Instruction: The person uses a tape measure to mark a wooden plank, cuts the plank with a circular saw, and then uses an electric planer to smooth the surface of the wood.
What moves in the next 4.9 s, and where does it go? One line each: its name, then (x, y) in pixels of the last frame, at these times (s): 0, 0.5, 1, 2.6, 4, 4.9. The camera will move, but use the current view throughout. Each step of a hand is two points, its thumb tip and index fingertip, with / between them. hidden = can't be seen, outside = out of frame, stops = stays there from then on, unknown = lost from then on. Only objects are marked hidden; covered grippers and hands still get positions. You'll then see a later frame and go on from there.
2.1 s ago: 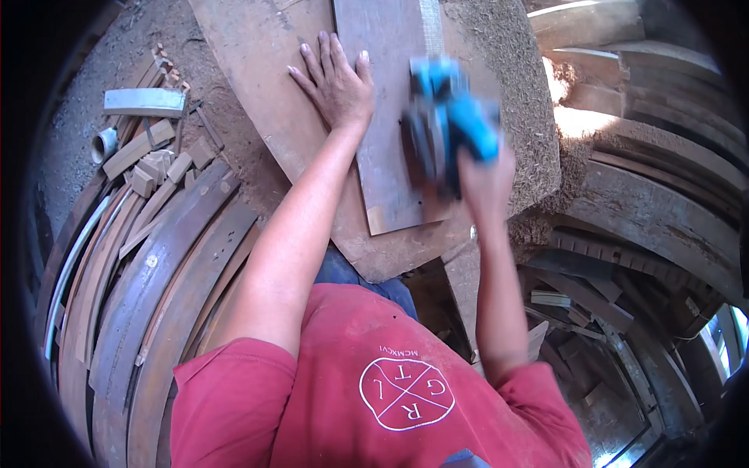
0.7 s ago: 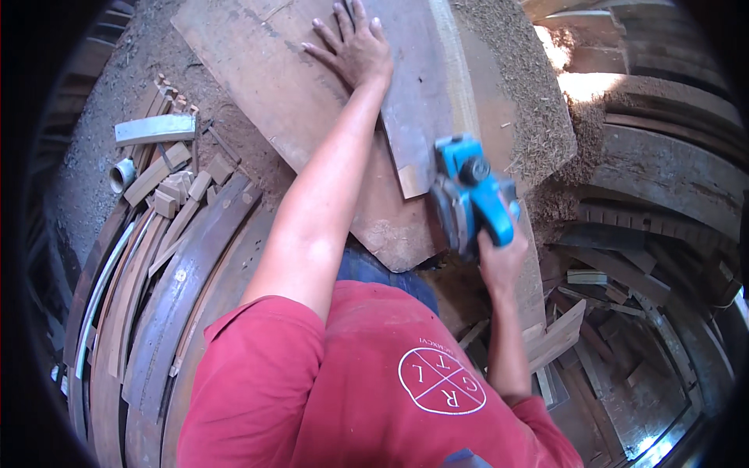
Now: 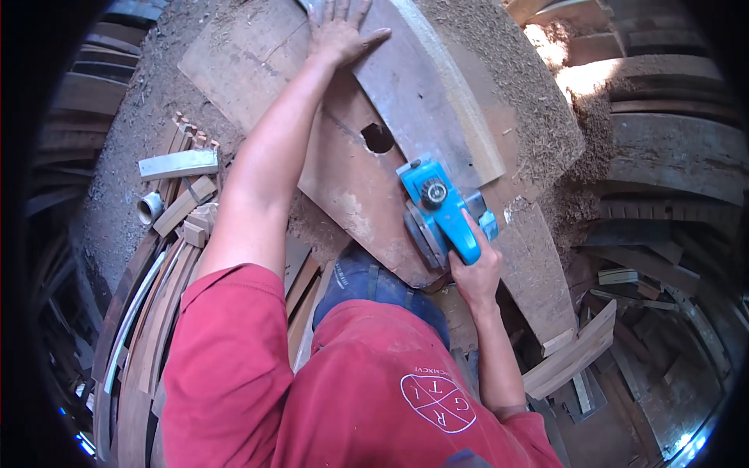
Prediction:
blue electric planer: (442, 214) (380, 82) (357, 98) (335, 81) (433, 208) (336, 76)
wide wooden plank with pale edges: (410, 76) (410, 51) (380, 50) (353, 21) (390, 49) (396, 44)
left hand: (388, 31)/outside outside outside (259, 120)/(262, 108) (339, 41)/(347, 18) (259, 114)/(262, 104)
right hand: (454, 248)/(465, 208) (405, 106)/(413, 74) (397, 145)/(403, 101) (399, 117)/(398, 81) (462, 252)/(469, 216) (370, 74)/(374, 58)

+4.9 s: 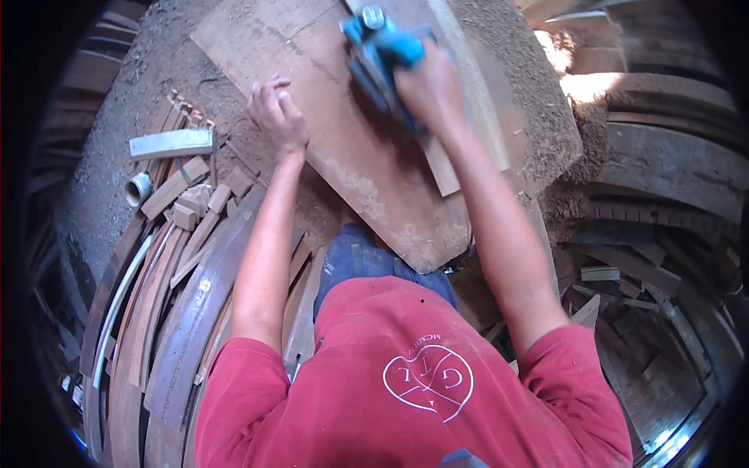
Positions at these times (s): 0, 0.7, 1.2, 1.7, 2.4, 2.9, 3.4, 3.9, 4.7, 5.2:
blue electric planer: (389, 64) (523, 278) (527, 313) stops
wide wooden plank with pale edges: (433, 41) (428, 66) (409, 56) (417, 77) (486, 233) (462, 258) (527, 234) (549, 204) (444, 133) (511, 124)
left hand: (284, 91)/(287, 81) (421, 181)/(422, 129) (374, 160)/(351, 130) (359, 169)/(346, 150) (285, 410)/(350, 311) (300, 342)/(328, 278) (403, 375)/(400, 295) (463, 367)/(475, 344) (433, 229)/(393, 175) (546, 291)/(521, 190)
right hand: (406, 66)/(409, 51) (505, 266)/(512, 266) (484, 212)/(502, 193) (450, 185)/(447, 172) (570, 352)/(607, 304) (533, 350)/(566, 314) (597, 327)/(616, 290) (632, 302)/(641, 265) (508, 228)/(506, 195) (509, 244)/(484, 215)

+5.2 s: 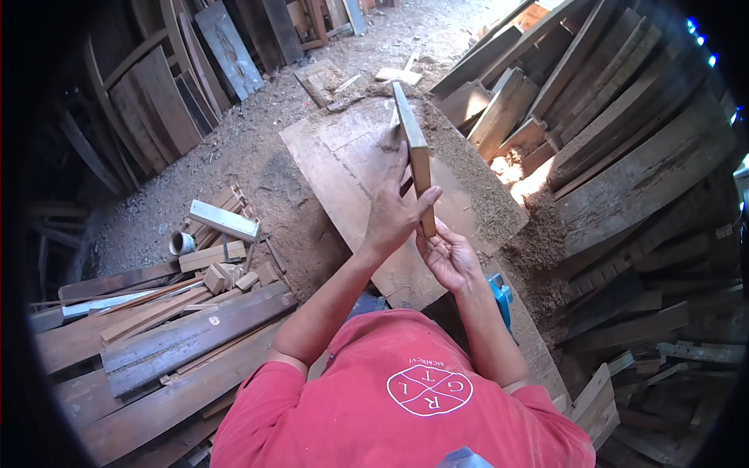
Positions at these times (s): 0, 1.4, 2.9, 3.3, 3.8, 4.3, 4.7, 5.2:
blue electric planer: (501, 298) (501, 298) (501, 298) (501, 298) (501, 298) (481, 288) (462, 263) (436, 226)
wide wooden plank with pale edges: (413, 146) (391, 160) (371, 150) (382, 163) (395, 178) (380, 177) (383, 178) (381, 185)
left hand: (439, 191)/(402, 143) (326, 103)/(338, 104) (365, 155)/(403, 171) (372, 185)/(386, 200) (391, 215)/(369, 203) (393, 235)/(388, 226) (373, 187)/(359, 171) (362, 179)/(343, 171)
right hand: (439, 220)/(422, 210) (431, 278)/(451, 269) (406, 188)/(395, 169) (434, 184)/(418, 176) (461, 245)/(461, 234) (486, 312)/(497, 308) (470, 289)/(475, 288) (449, 257)/(456, 239)

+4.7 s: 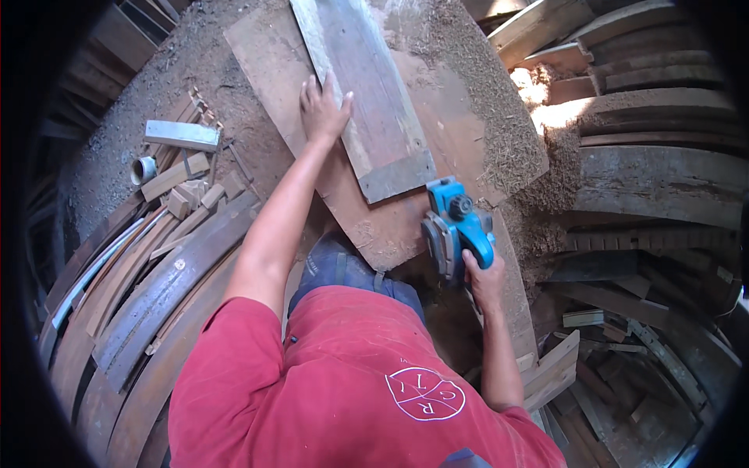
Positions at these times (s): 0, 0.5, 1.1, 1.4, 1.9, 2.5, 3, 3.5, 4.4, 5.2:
blue electric planer: (458, 229) (431, 177) (375, 57) outside (316, 1) (421, 150) outside outside (490, 302) (468, 238)
wide wooden plank with pale edges: (363, 82) (359, 90) (350, 71) (349, 69) (358, 80) (359, 86) (349, 67) (350, 73) (358, 84) (347, 76)
left hand: (348, 93)/(329, 72) (333, 83)/(307, 72) (337, 86)/(310, 75) (339, 89)/(311, 76) (335, 86)/(307, 75) (338, 85)/(311, 73) (339, 90)/(312, 76) (336, 91)/(307, 81) (390, 80)/(370, 33) (344, 133)/(359, 98)
right hand: (462, 253)/(468, 247) (442, 210)/(455, 187) (411, 99)/(418, 82) (380, 19)/(386, 10) outside (444, 189)/(449, 154) (375, 11)/(379, 6) outside (500, 307)/(501, 307) (464, 258)/(471, 258)

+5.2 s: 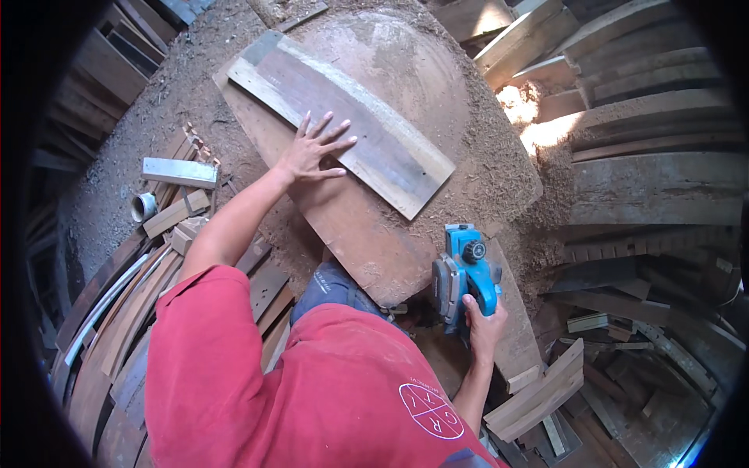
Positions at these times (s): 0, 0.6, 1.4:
blue electric planer: (468, 275) (465, 266) (415, 245)
wide wooden plank with pale edges: (342, 117) (336, 126) (328, 148)
left hand: (343, 175)/(355, 138) (401, 136)/(392, 113) (292, 127)/(267, 122)
right hand: (466, 293)/(473, 291) (459, 288)/(469, 282) (426, 271)/(432, 242)

